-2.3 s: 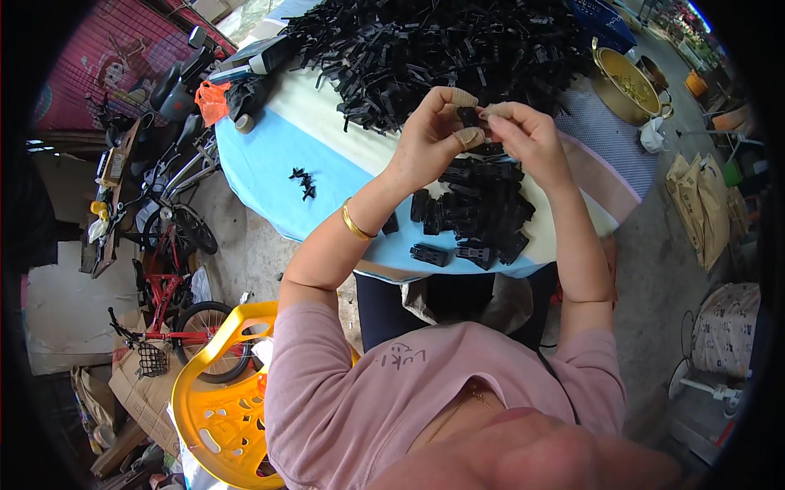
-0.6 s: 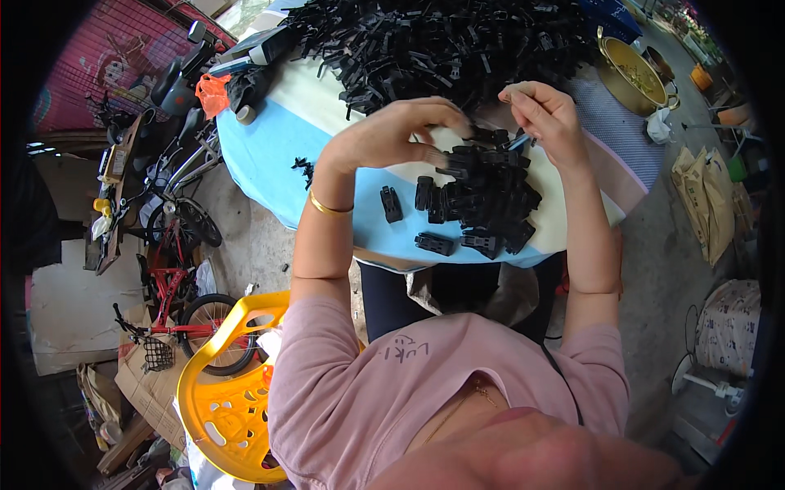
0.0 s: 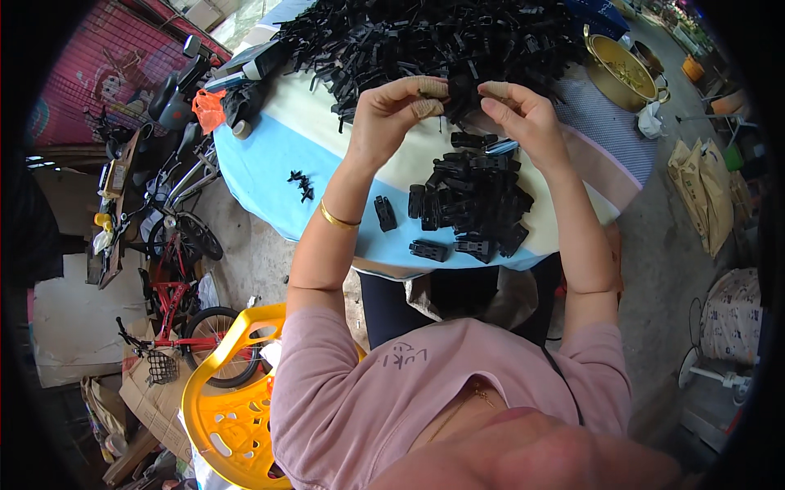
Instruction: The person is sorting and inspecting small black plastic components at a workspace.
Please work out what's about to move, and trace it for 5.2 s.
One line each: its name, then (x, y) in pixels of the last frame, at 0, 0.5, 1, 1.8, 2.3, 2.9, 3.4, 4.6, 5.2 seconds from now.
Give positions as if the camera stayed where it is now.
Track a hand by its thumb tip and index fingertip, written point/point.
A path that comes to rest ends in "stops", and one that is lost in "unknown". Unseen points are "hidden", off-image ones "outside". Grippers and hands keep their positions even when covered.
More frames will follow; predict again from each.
small blue-handled trimming tool: (502, 146) (503, 145) hidden hidden hidden (497, 116) (481, 112) hidden (470, 113)
black plastic component: (461, 98) (476, 112) (468, 137) (458, 114) (458, 121) (452, 107) (463, 118) (463, 155) hidden
left hand: (436, 105)/(444, 89) (444, 121)/(461, 113) (452, 142)/(470, 131) (461, 126)/(456, 98) (460, 127)/(459, 115) (440, 96)/(456, 79) (475, 137)/(472, 95) (477, 165)/(489, 136) (432, 95)/(436, 63)
right hand: (485, 101)/(481, 87) (498, 109)/(486, 92) (489, 128)/(479, 119) (477, 118)/(472, 118) (474, 123)/(470, 128) (480, 125)/(483, 109) (481, 111)/(477, 111) (466, 129)/(469, 118) (462, 112)/(459, 109)

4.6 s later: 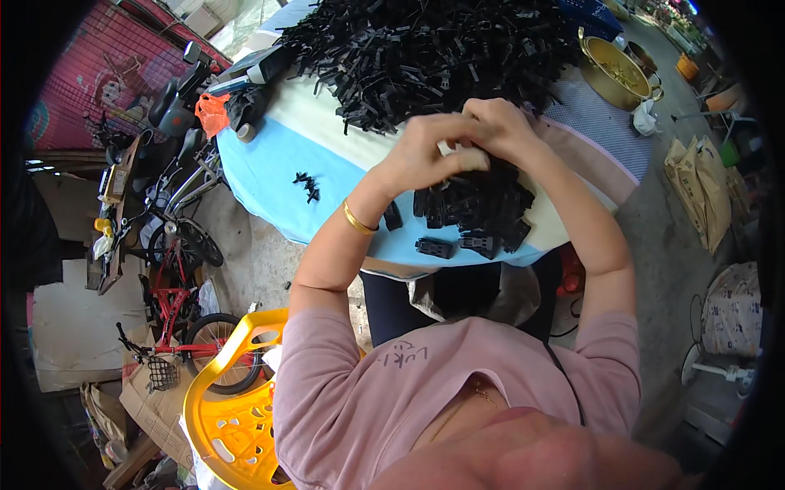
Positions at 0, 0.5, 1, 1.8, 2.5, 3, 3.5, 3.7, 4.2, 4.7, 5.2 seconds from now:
small blue-handled trimming tool: hidden (472, 116) (488, 100) (496, 117) (503, 133) (501, 141) (508, 113) (510, 104) (514, 86) (486, 99) (472, 96)
black plastic component: hidden (444, 88) (432, 95) (444, 111) (479, 103) (460, 108) (457, 112) (456, 115) (491, 163) hidden hidden
black plastic component: hidden hidden hidden hidden hidden hidden hidden hidden (516, 102) (468, 112) (439, 101)
left hand: (480, 165)/(491, 138) (437, 98)/(439, 69) (443, 108)/(434, 77) (458, 120)/(452, 100) (463, 132)/(451, 80) (460, 122)/(455, 111) (459, 121)/(457, 104) (459, 127)/(457, 104) (498, 183)/(508, 156) (476, 141)/(463, 81) (456, 118)/(446, 89)
right hand: (467, 132)/(470, 122) (464, 116)/(462, 113) (476, 105)/(471, 92) (465, 114)/(454, 117) (489, 96)/(485, 83) (477, 108)/(472, 101) (470, 115)/(468, 117) (476, 114)/(472, 112) (511, 92)/(514, 76) (473, 105)/(471, 96) (478, 102)/(464, 93)

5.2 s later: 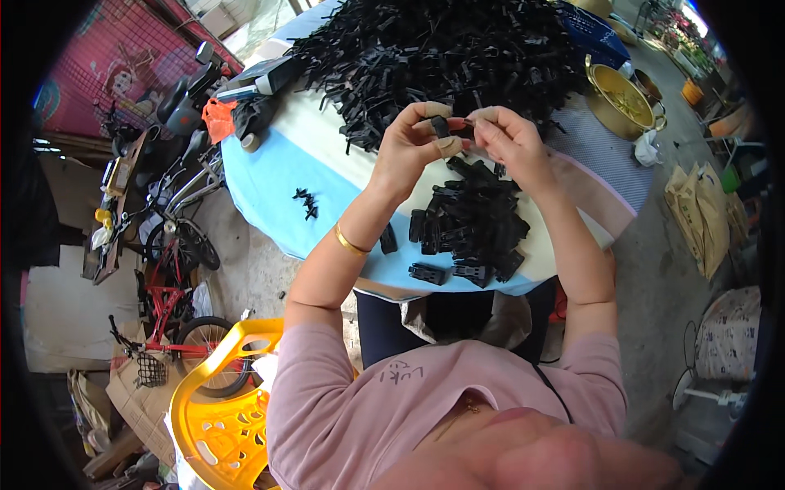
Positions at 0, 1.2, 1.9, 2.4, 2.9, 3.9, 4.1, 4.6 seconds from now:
small blue-handled trimming tool: (473, 122) (467, 128) (471, 142) (499, 166) (501, 169) (527, 158) (546, 123) (524, 147)
black plastic component: (440, 126) (442, 126) (457, 148) (481, 141) (461, 136) (471, 154) (484, 195) hidden
black plastic component: hidden hidden hidden hidden hidden hidden (538, 135) (481, 120)
left hand: (455, 144)/(448, 114) (454, 136)/(452, 109) (463, 159)/(460, 115) (453, 155)/(467, 129) (460, 155)/(458, 149) (476, 167)/(474, 138) (490, 213)/(499, 182) (458, 135)/(461, 108)
right hand: (479, 129)/(465, 119) (478, 126)/(467, 128) (459, 149)/(462, 137) (496, 128)/(486, 119) (478, 137)/(469, 128) (514, 122)/(513, 113) (548, 128)/(547, 113) (507, 124)/(507, 114)

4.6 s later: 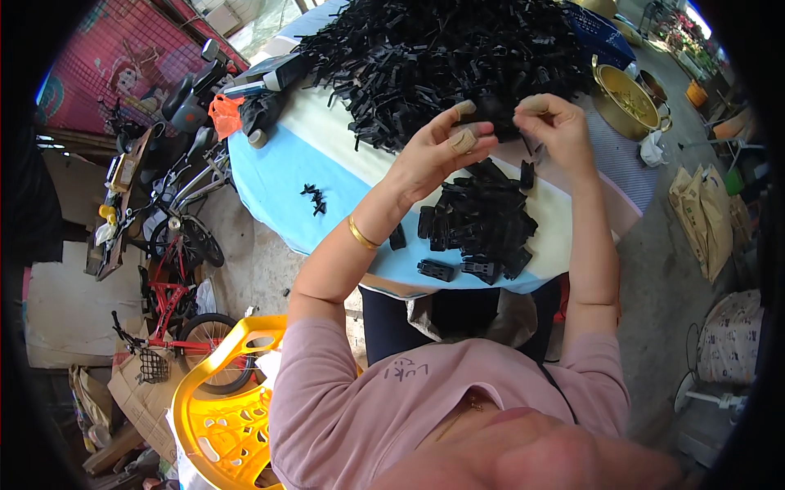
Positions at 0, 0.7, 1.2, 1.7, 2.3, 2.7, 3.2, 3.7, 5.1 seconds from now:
small blue-handled trimming tool: (535, 145) (486, 132) (473, 137) hidden hidden hidden (504, 135) (479, 131) (531, 133)
black plastic component: (493, 116) (443, 112) (461, 130) (461, 136) (468, 132) (470, 130) (476, 138) (464, 129) (494, 196)
left hand: (471, 131)/(473, 105) (453, 138)/(448, 80) (476, 150)/(452, 113) (480, 159)/(452, 121) (474, 148)/(465, 126) (473, 145)/(463, 120) (468, 136)/(477, 110) (477, 148)/(474, 111) (497, 218)/(516, 181)
right hand: (518, 121)/(519, 112) (480, 139)/(479, 127) (479, 135)/(475, 137) (478, 142)/(475, 145) (481, 137)/(477, 144) (479, 138)/(475, 142) (485, 141)/(490, 131) (485, 132)/(475, 136) (529, 142)/(537, 133)

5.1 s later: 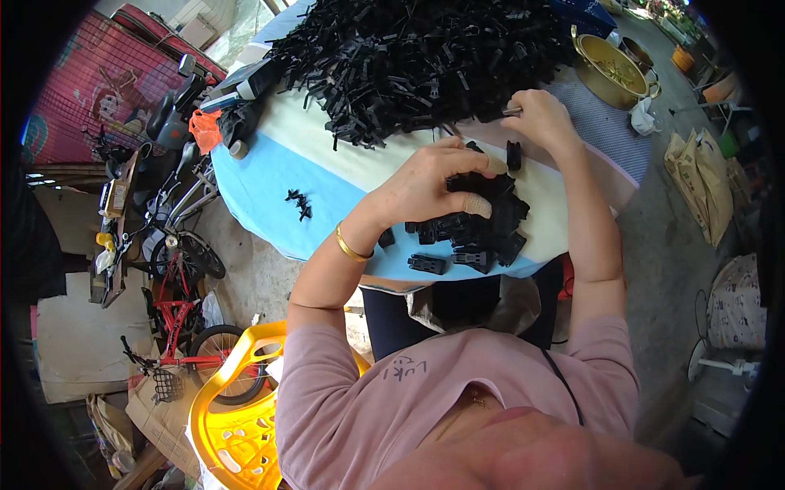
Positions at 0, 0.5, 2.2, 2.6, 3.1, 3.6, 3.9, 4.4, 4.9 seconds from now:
small blue-handled trimming tool: (512, 113) (473, 116) (509, 140) (480, 123) (505, 111) (521, 103) (529, 100) (472, 150) (450, 113)
black plastic component: hidden (458, 118) (475, 115) (461, 140) (445, 119) (446, 126) (473, 176) hidden hidden
left hand: (482, 206)/(498, 165) (462, 146)/(451, 86) (453, 146)/(449, 103) (458, 150)/(454, 142) (452, 132)/(443, 106) (452, 135)/(449, 113) (484, 193)/(492, 159) (459, 134)/(434, 79) (446, 127)/(432, 91)
right hand: (510, 122)/(518, 112) (470, 121)/(470, 123) (479, 111)/(474, 102) (467, 138)/(453, 125) (460, 120)/(458, 126) (469, 120)/(467, 123) (524, 106)/(530, 94) (456, 117)/(455, 106) (457, 112)/(450, 112)

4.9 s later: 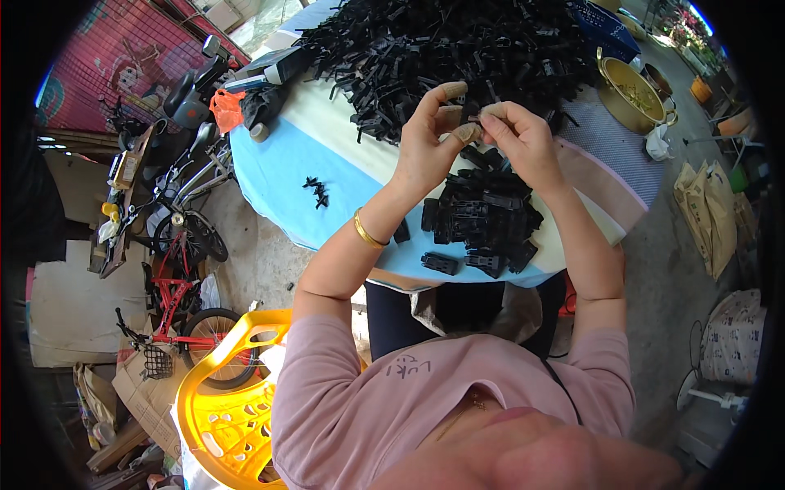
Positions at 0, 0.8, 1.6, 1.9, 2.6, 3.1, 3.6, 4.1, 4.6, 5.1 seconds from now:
small blue-handled trimming tool: (478, 119) (493, 121) hidden hidden hidden (492, 119) (505, 111) (514, 123) (524, 136) (533, 150)
black plastic component: (469, 113) (455, 97) (459, 116) (465, 123) (496, 173) hidden hidden hidden hidden hidden
black plastic component: hidden hidden hidden hidden hidden (452, 100) (449, 108) (461, 115) (463, 120) (493, 117)
left hand: (473, 131)/(462, 96) (453, 109)/(454, 91) (474, 131)/(469, 104) (473, 134)/(468, 113) (493, 181)/(504, 147) (446, 106)/(450, 95) (458, 125)/(449, 89) (473, 131)/(467, 101) (471, 130)/(466, 106) (475, 147)/(474, 103)
right hand: (486, 118)/(478, 118) (487, 123)/(485, 119) (485, 120)/(478, 127) (480, 125)/(473, 132) (473, 138)/(482, 132) (484, 123)/(485, 115) (490, 117)/(488, 106) (482, 123)/(471, 125) (482, 120)/(472, 120) (504, 119)/(503, 107)

